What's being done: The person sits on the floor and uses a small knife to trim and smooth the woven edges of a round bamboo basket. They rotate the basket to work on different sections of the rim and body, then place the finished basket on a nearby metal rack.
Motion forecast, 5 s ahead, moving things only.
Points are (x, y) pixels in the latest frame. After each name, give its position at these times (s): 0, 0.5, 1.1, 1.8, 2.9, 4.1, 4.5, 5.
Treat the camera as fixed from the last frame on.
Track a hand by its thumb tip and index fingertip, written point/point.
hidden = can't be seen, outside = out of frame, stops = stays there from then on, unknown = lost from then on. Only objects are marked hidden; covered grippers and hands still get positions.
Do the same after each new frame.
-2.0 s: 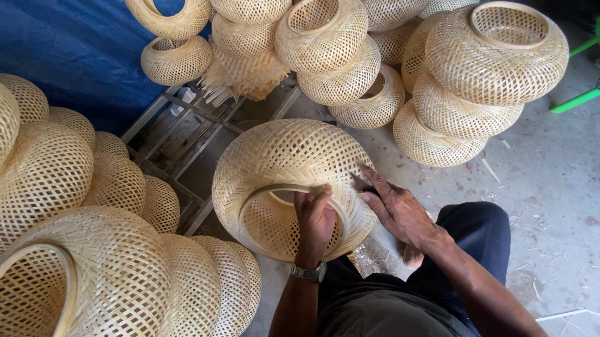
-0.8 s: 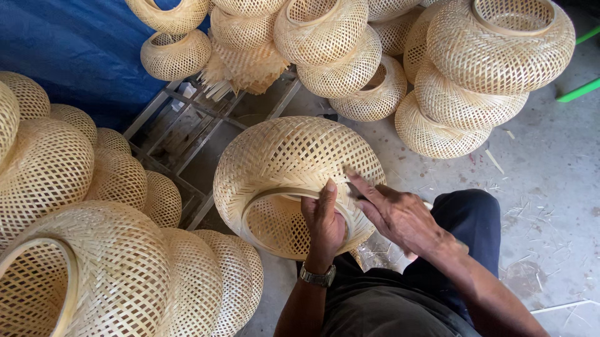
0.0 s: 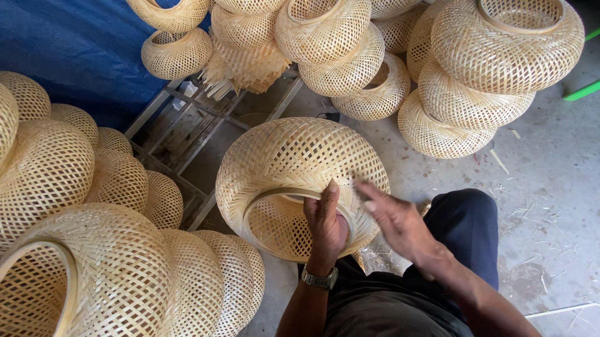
knife with wooden handle: (397, 234) (403, 214) (392, 226) (390, 228) (386, 230) (382, 204) (381, 208) (384, 186)
left hand: (331, 188)/(332, 185) (330, 191)/(331, 184) (331, 194)/(330, 183) (327, 192)/(325, 177) (327, 190)/(324, 187) (332, 195)/(321, 182) (322, 201)/(318, 189) (308, 198)/(314, 185)
right hand: (369, 208)/(356, 190) (359, 221)/(349, 185) (350, 224)/(345, 182) (347, 222)/(343, 180) (355, 228)/(340, 188) (343, 202)/(336, 184) (341, 204)/(333, 187) (368, 183)/(342, 175)

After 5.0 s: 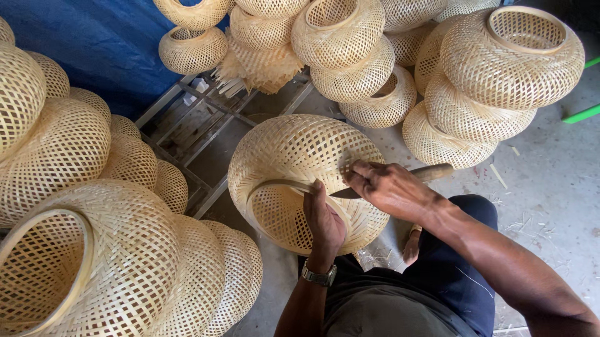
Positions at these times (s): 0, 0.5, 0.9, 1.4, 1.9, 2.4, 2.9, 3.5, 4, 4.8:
round woven bamboo basket: (307, 183) (310, 185) (311, 184) (313, 184) (315, 180) (315, 179) (310, 166) (305, 168) (303, 173) (312, 170)
knife with wooden handle: (392, 183) (398, 191) (394, 186) (392, 191) (394, 198) (390, 198) (412, 189) (397, 202) (393, 202) (389, 201)
left hand: (317, 191)/(323, 179) (322, 187)/(326, 179) (323, 183)/(329, 179) (326, 185)/(330, 183) (337, 186)/(336, 174) (330, 175)/(334, 171) (339, 183)/(323, 161) (337, 183)/(324, 162) (335, 185)/(323, 163) (324, 181)/(322, 162)
right hand: (376, 179)/(352, 169) (361, 189)/(353, 176) (377, 187)/(354, 177) (377, 190)/(355, 178) (354, 197)/(350, 182) (351, 193)/(347, 176) (377, 180)/(375, 163) (354, 195)/(352, 178) (352, 194)/(347, 176) (349, 195)/(342, 179)

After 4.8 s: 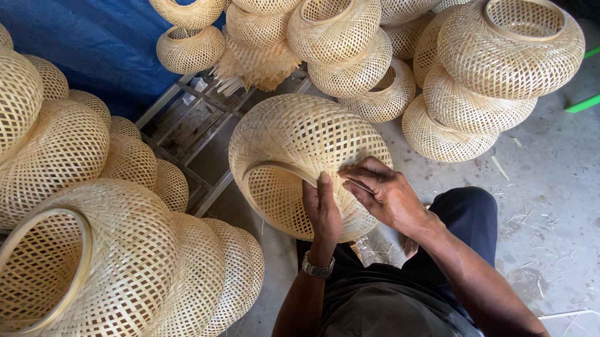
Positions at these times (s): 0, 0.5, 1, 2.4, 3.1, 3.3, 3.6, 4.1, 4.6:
knife with wooden handle: (388, 198) (389, 195) (386, 195) (389, 193) (410, 181) (406, 184) (403, 179) (390, 181) (391, 182)
left hand: (323, 178)/(321, 159) (326, 180)/(318, 163) (334, 176)/(324, 164) (325, 178)/(324, 162) (322, 166)/(313, 152) (326, 169)/(316, 151) (331, 178)/(316, 157) (334, 181)/(321, 162) (324, 177)/(312, 160)
right hand: (348, 192)/(341, 176) (351, 186)/(349, 173) (348, 186)/(348, 173) (347, 187)/(342, 172) (375, 172)/(372, 160) (367, 174)/(363, 161) (360, 174)/(354, 160) (349, 175)/(348, 161) (351, 179)/(349, 165)

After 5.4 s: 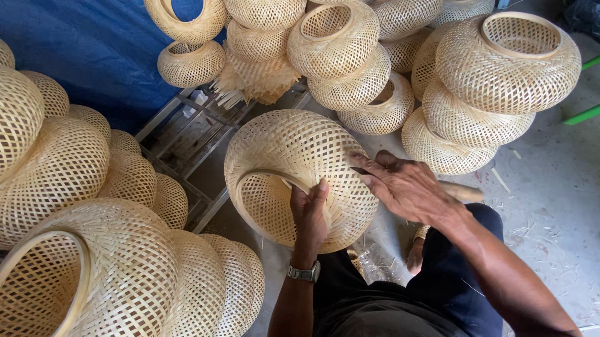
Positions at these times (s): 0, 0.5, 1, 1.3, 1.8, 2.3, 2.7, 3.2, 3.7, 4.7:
round woven bamboo basket: (301, 181) (301, 180) (300, 180) (300, 179) (301, 180) (309, 181) (321, 180) (330, 182) (304, 162) (300, 167)
knife with wooden handle: (417, 183) (410, 191) (424, 187) (426, 186) (416, 198) (426, 180) (439, 168) (442, 181) (456, 221) (431, 208)
left hand: (323, 184)/(316, 167) (322, 184)/(316, 166) (324, 184)/(320, 169) (325, 183)/(319, 167) (325, 185)/(319, 167) (332, 190)/(325, 170) (336, 192)/(335, 172) (335, 174)/(338, 159) (326, 176)/(318, 158) (332, 184)/(321, 169)
right hand: (369, 178)/(352, 155) (363, 185)/(354, 163) (363, 192)/(340, 162) (370, 189)/(335, 165) (370, 196)/(340, 173) (379, 189)/(346, 181) (392, 189)/(351, 191) (383, 187)/(361, 171) (405, 195)/(404, 170) (365, 199)/(355, 158)

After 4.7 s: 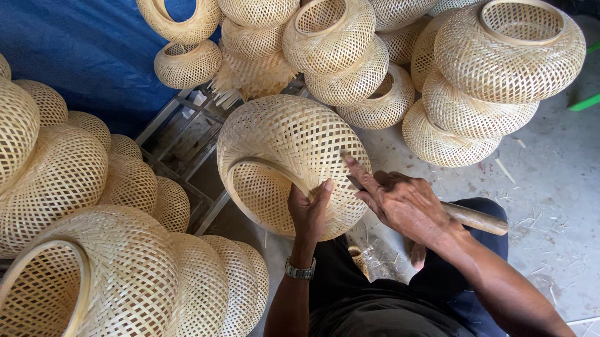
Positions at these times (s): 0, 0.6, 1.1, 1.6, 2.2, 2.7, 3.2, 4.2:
round woven bamboo basket: (294, 168) (296, 171) (307, 179) (309, 179) (309, 179) (309, 179) (306, 178) (298, 180)
knife with wooden handle: (427, 205) (426, 204) (427, 193) (435, 198) (439, 197) (443, 197) (411, 204) (380, 210)
left hand: (328, 184)/(316, 169) (327, 184)/(317, 170) (323, 186)/(322, 169) (320, 190)/(329, 173) (322, 191)/(332, 179) (322, 190)/(332, 179) (317, 191)/(327, 182) (321, 178)/(327, 174)
right hand: (361, 198)/(349, 157) (364, 195)/(350, 166) (374, 178)/(355, 161) (369, 206)/(355, 157) (381, 197)/(344, 168) (366, 202)/(343, 163) (374, 189)/(364, 171) (341, 203)/(343, 183)

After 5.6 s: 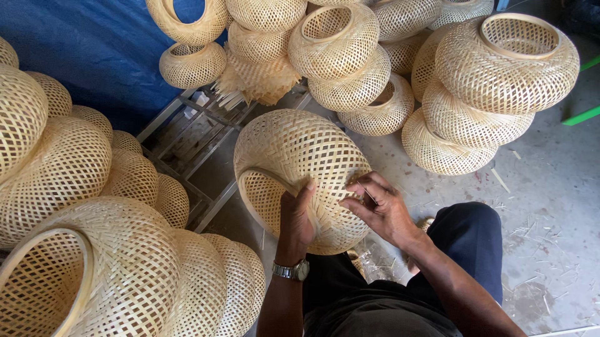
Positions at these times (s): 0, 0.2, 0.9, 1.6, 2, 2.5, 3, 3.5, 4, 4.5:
knife with wooden handle: (384, 214) (382, 213) (386, 218) (384, 213) (384, 211) (381, 213) (379, 213) (382, 224) (401, 196) (378, 194)
left hand: (310, 186)/(317, 178) (313, 186)/(316, 175) (311, 185)/(313, 178) (295, 188)/(298, 168) (293, 187)/(297, 166) (292, 187)/(291, 163) (292, 190)/(290, 166) (298, 193)/(298, 173) (301, 189)/(305, 172) (295, 184)/(296, 170)
right hand: (343, 207)/(344, 188) (342, 208)/(341, 187) (352, 200)/(351, 183) (341, 211)/(341, 193) (340, 209)/(338, 184) (339, 211)/(336, 188) (339, 211)/(334, 189) (344, 219)/(344, 205) (360, 168)/(366, 145) (339, 192)/(343, 165)

